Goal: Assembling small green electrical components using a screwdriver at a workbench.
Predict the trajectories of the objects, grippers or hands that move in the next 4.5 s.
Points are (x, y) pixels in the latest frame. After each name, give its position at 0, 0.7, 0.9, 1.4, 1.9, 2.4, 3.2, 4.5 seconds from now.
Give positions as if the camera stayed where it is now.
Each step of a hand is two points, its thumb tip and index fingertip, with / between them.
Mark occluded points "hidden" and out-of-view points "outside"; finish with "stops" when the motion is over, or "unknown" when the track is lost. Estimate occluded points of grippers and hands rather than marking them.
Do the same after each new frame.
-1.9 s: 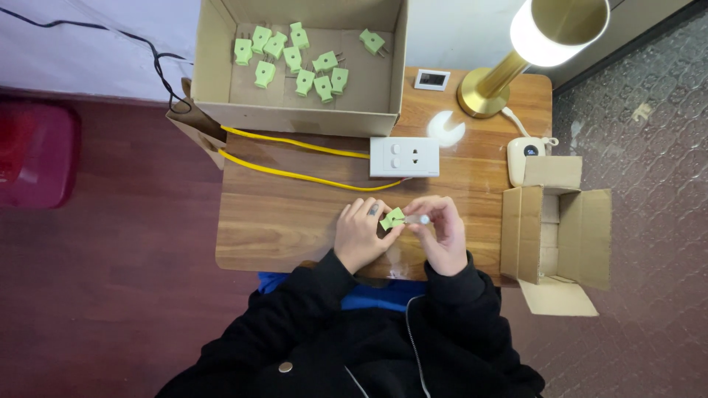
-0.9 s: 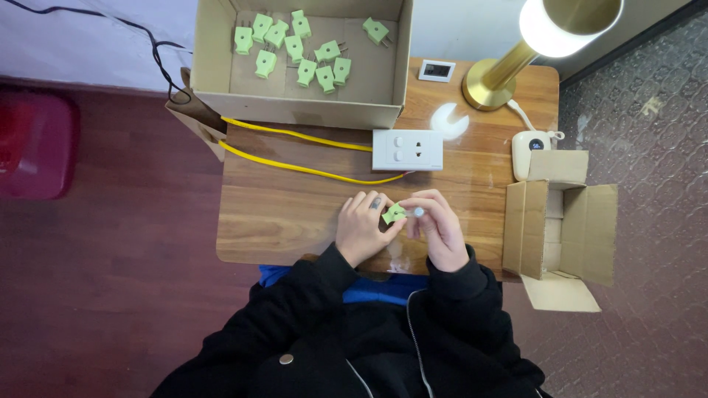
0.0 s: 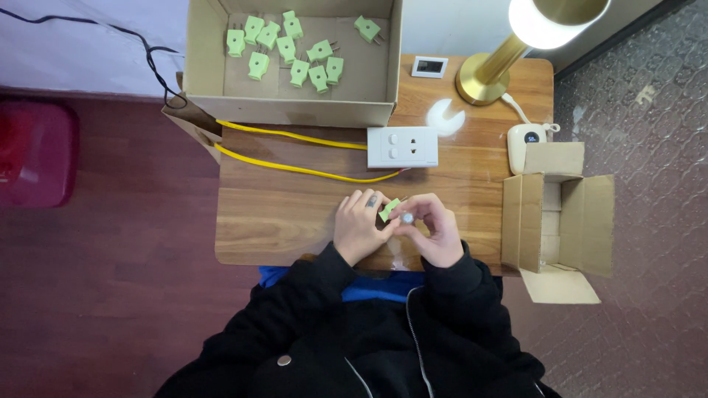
clear-handled screwdriver: (404, 217) (410, 208) (411, 205) (448, 207) (461, 177) stops
green plug cover: (389, 209) (391, 210) (391, 210) (393, 209) (392, 210) (391, 206) (394, 211) (411, 199)
right hand: (387, 231)/(399, 206) (405, 209)/(402, 196) (411, 205)/(402, 188) (449, 208)/(454, 192) (470, 202)/(474, 201) (465, 201)/(465, 195) (424, 205)/(419, 201) (413, 210)/(420, 192)

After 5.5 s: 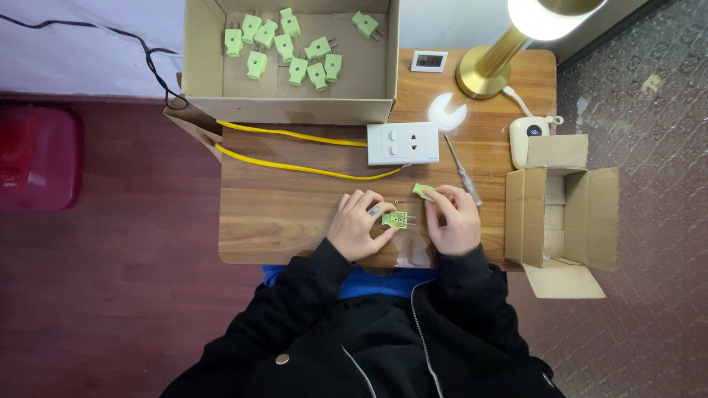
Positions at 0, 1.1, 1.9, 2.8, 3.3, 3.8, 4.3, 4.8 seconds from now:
yellow cable: (306, 169) (306, 169) (306, 169) (306, 169) (306, 169) (306, 169) (303, 170) (289, 188)
metal plug prong: (409, 217) (407, 215) (418, 198) stops
metal plug prong: (409, 223) (407, 221) (408, 221) (408, 221) (417, 203) stops
left hand: (396, 230)/(393, 212) (395, 229)/(392, 210) (395, 229)/(391, 210) (395, 228)/(391, 210) (395, 228)/(393, 210) (398, 227)/(394, 206) (381, 182)/(388, 172) (370, 218)/(373, 217)
right hand: (428, 199)/(424, 191) (410, 213)/(410, 213) (425, 203)/(425, 203) (411, 222)/(411, 221) (422, 205)/(423, 206) (402, 226)/(404, 209) stops

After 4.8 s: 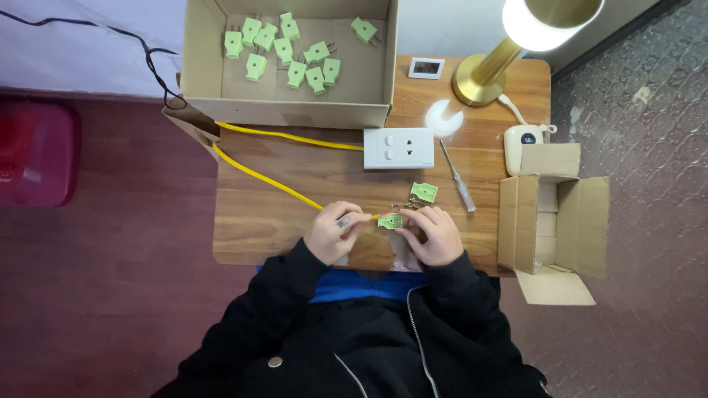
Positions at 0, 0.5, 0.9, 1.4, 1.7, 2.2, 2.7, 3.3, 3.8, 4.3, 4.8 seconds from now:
metal plug prong: (415, 201) (415, 201) (415, 201) (415, 201) (415, 201) (415, 201) (415, 201) (416, 199) (406, 214) (398, 217) (398, 217)
metal plug prong: (410, 206) (410, 206) (410, 206) (412, 206) (411, 206) (400, 222) stops
right hand: (398, 229)/(399, 213) (398, 229)/(399, 212) (397, 227)/(399, 212) (417, 212)/(416, 209) (417, 209)/(417, 208) (408, 222)/(406, 224) (403, 229)/(407, 230) (423, 204)/(423, 204) (412, 211)/(412, 212) (417, 217)/(402, 215) (413, 217)/(403, 219)

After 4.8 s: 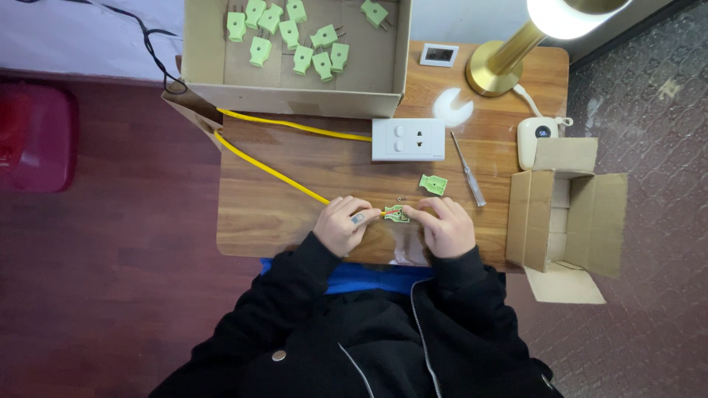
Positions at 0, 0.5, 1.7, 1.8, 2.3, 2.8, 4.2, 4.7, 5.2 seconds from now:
green plug cover: (434, 185) (433, 182) (433, 201) (433, 201) (408, 213) (399, 213) (402, 212) (404, 215) (397, 215)
left hand: (374, 214)/(377, 213) (373, 215)/(378, 213) (375, 215)/(377, 214) (375, 215)/(377, 214) (375, 214)/(376, 214) (376, 214)/(377, 213) (398, 225)/(403, 219) (396, 222)/(400, 216) (388, 201)/(385, 204)
right hand: (421, 212)/(411, 213) (432, 199)/(424, 189) (432, 209)/(442, 193) (430, 211)/(441, 194) (409, 224)/(410, 205) (402, 222)/(400, 207) (406, 221)/(407, 219) (402, 223)/(403, 207) (399, 223)/(400, 207)

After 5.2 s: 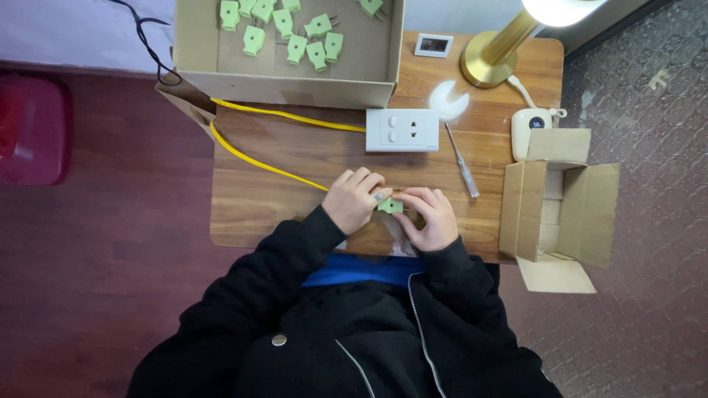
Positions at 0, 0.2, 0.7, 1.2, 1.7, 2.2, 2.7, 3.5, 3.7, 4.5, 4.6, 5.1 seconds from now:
green plug body: (391, 206) (391, 206) (390, 206) (394, 207) (394, 206) (391, 206) (394, 210) (389, 176) stops
green plug cover: (391, 206) (391, 205) (390, 206) (394, 206) (394, 206) (391, 205) (394, 209) (389, 175) stops
yellow cable: (288, 175) (287, 174) (287, 176) (287, 173) (286, 174) (286, 174) (284, 174) (278, 185) stops
left hand: (382, 191)/(379, 194) (375, 194)/(373, 194) (376, 190)/(371, 188) (394, 210)/(385, 201) (388, 215)/(380, 209) (386, 213)/(385, 208) (385, 214)/(385, 209) (388, 186)/(384, 177) (389, 186)/(385, 177) (390, 190)/(387, 181) (390, 191)/(387, 181) (387, 185)/(384, 175)
right hand: (394, 214)/(394, 197) (394, 214)/(394, 197) (393, 215)/(394, 199) (394, 213)/(396, 198) (393, 214)/(395, 197) (394, 212)/(395, 199) (393, 217)/(394, 202) (406, 190)/(407, 190) (405, 188)/(406, 189) (396, 183)/(403, 186) (395, 181)/(403, 184) (456, 180)/(471, 171)

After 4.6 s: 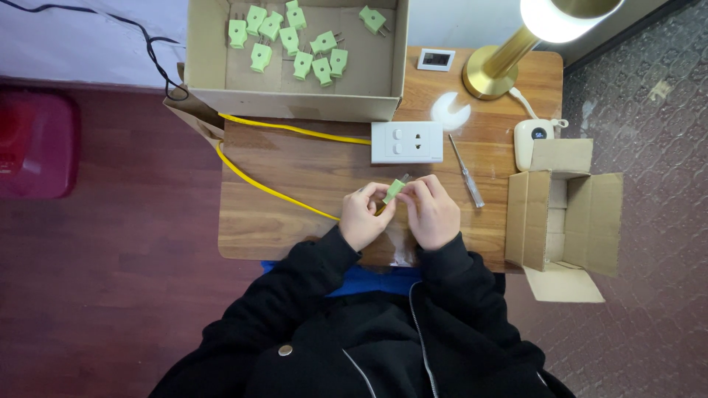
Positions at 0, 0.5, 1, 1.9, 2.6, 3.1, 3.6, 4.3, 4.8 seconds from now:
clear-handled screwdriver: (466, 172) (465, 172) (471, 178) (423, 215) (427, 217) (423, 218) stops
right hand: (399, 193)/(407, 195) (459, 191)/(473, 182) (474, 188)/(480, 193) (438, 232)/(432, 227) (434, 225)/(433, 214) (433, 231)/(432, 222) (447, 226)/(432, 200) (437, 222)/(434, 197) (435, 221)/(425, 211)

